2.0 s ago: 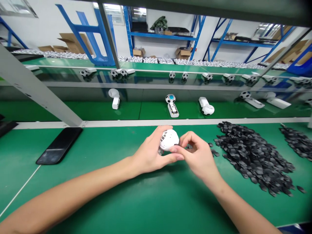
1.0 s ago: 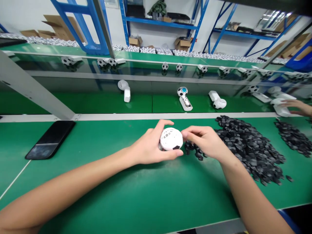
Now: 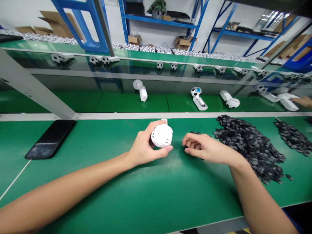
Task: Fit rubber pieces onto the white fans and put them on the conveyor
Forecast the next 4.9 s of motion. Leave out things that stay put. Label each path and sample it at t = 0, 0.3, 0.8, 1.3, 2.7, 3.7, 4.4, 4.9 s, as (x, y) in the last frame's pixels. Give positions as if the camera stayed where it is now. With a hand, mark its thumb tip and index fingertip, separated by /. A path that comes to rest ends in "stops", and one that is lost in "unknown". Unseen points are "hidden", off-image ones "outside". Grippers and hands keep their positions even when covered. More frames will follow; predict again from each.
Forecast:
white handheld fan: (162, 135) (162, 130) (161, 134) (159, 133) (160, 125) (166, 129) (165, 126) (166, 124)
black rubber piece: hidden hidden hidden hidden hidden hidden (188, 138) (175, 140)
left hand: (171, 149)/(165, 124) (172, 145)/(165, 124) (173, 149)/(168, 127) (172, 150)/(168, 128) (167, 141)/(163, 125) (174, 153)/(172, 141) (169, 145)/(168, 123) (170, 146)/(167, 130)
right hand: (186, 151)/(185, 151) (180, 143)/(180, 144) (173, 147)/(175, 149) (171, 144)/(174, 147) (191, 135)/(191, 137) (166, 147)/(174, 147) (187, 139)/(186, 139) (176, 140)/(177, 141)

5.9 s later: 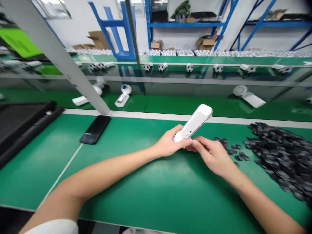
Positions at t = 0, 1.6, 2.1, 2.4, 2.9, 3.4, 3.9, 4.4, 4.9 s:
white handheld fan: (193, 125) (198, 99) stops
white handheld fan: (123, 96) (146, 93) (198, 133) (198, 140) (189, 137) (189, 138) (187, 138) (188, 139) (185, 142)
left hand: (193, 142)/(188, 136) (153, 94)/(146, 89) (187, 116)/(186, 124) (190, 129)/(187, 129) (190, 128)/(188, 129) (191, 128)/(188, 130) (191, 128)/(188, 130) (190, 128)/(189, 130) (190, 129)/(183, 123)
right hand: (192, 143)/(188, 147) (212, 137)/(204, 134) (217, 150)/(212, 149) (215, 149)/(212, 150) (216, 149)/(210, 149) (217, 143)/(210, 145) (208, 138)/(204, 138) (204, 146)/(205, 147) (203, 134)/(199, 136)

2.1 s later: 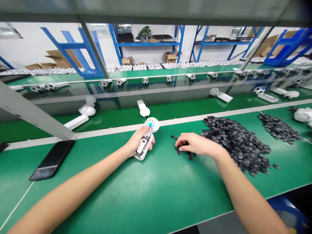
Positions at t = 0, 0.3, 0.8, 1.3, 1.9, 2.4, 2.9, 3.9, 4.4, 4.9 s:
white handheld fan: (146, 138) (142, 145) (130, 145) (129, 146) (126, 147) (127, 147) (127, 150) (126, 153) (125, 151) (122, 139)
black rubber piece: hidden hidden hidden hidden hidden hidden hidden hidden (169, 146) (161, 144)
left hand: (148, 125)/(152, 131) (151, 135)/(152, 135) (151, 135)/(153, 135) (151, 135)/(153, 136) (151, 135)/(153, 137) (151, 134)/(153, 136) (152, 136)/(149, 130) (160, 146)/(156, 135) (154, 139)/(153, 134) (149, 137)/(150, 125)
right hand: (180, 147)/(177, 148) (179, 147)/(178, 148) (179, 147)/(176, 148) (179, 142)/(176, 145) (172, 139)/(170, 139) (170, 147)/(172, 148) (167, 137)/(165, 139) (159, 145)/(162, 149) (171, 146)/(169, 146) (160, 144)/(162, 147)

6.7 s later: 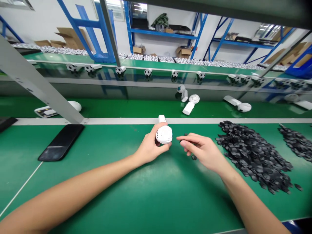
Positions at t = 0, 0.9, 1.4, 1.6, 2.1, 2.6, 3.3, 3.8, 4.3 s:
white handheld fan: (164, 133) (167, 136) (163, 136) (163, 136) (163, 127) (168, 128) (171, 133) (166, 133) (163, 124)
left hand: (170, 145)/(167, 126) (177, 155)/(170, 132) (173, 147)/(169, 133) (171, 145)/(167, 132) (170, 147)/(168, 131) (178, 162)/(176, 141) (178, 161)/(175, 147) (171, 144)/(171, 137) (170, 144)/(165, 128)
right hand: (181, 143)/(177, 141) (169, 148)/(182, 156) (193, 135)/(189, 135) (191, 134)/(188, 133) (181, 141)/(181, 139) (169, 150)/(174, 152) (168, 149)/(178, 157) (192, 141)/(190, 141) (188, 139)/(189, 142)

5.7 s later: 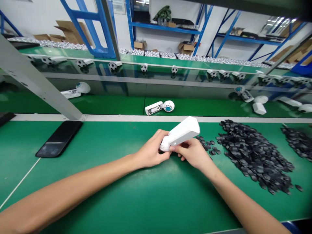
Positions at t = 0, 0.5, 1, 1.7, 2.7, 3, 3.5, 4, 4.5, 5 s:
white handheld fan: (179, 135) (181, 140) (183, 138) (147, 94) (175, 102) stops
white handheld fan: (160, 107) (160, 107) (160, 107) (160, 107) (221, 139) (174, 150) (160, 150) (161, 157) stops
left hand: (169, 152)/(173, 138) (168, 154)/(175, 141) (169, 154)/(175, 139) (154, 107)/(144, 104) (211, 149)/(207, 121) (181, 142)/(171, 126) (170, 136)/(166, 129) (172, 135)/(170, 129) (168, 133)/(169, 129) (180, 147)/(170, 132)
right hand: (169, 148)/(173, 148) (170, 151)/(170, 143) (170, 149)/(173, 141) (200, 130)/(194, 130) (224, 120)/(210, 111) (191, 139)/(190, 139) (185, 136)/(186, 139) (171, 147)/(174, 150) (171, 147)/(173, 148) (171, 147)/(174, 142)

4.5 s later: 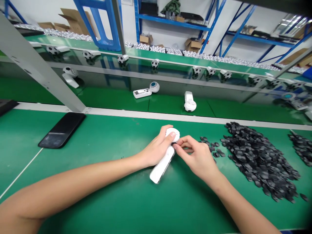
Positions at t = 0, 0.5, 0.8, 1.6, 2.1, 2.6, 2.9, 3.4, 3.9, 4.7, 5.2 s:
white handheld fan: (165, 155) (164, 156) (164, 158) (163, 148) (188, 141) (189, 141) (186, 139) (188, 142) (179, 140) (176, 139) (174, 138)
black rubber piece: (174, 144) (175, 144) (174, 144) (167, 135) hidden hidden hidden hidden hidden hidden hidden
black rubber piece: hidden hidden hidden hidden hidden hidden hidden hidden (190, 150) (180, 150) hidden
left hand: (174, 131)/(173, 128) (185, 147)/(175, 131) (183, 145)/(174, 132) (168, 123)/(170, 130) (184, 152)/(182, 125) (190, 160)/(186, 129) (188, 150)/(182, 131) (183, 154)/(189, 127) (179, 155)/(181, 131) (184, 161)/(178, 133) (177, 150)/(176, 135)
right hand: (176, 146)/(177, 147) (176, 146)/(178, 141) (177, 146)/(174, 133) (193, 148)/(202, 155) (187, 148)/(187, 151) (183, 149)/(188, 157) (197, 146)/(195, 154) (199, 158)/(200, 158) (191, 153)/(189, 154) (177, 152)/(186, 153) (201, 149)/(199, 149)

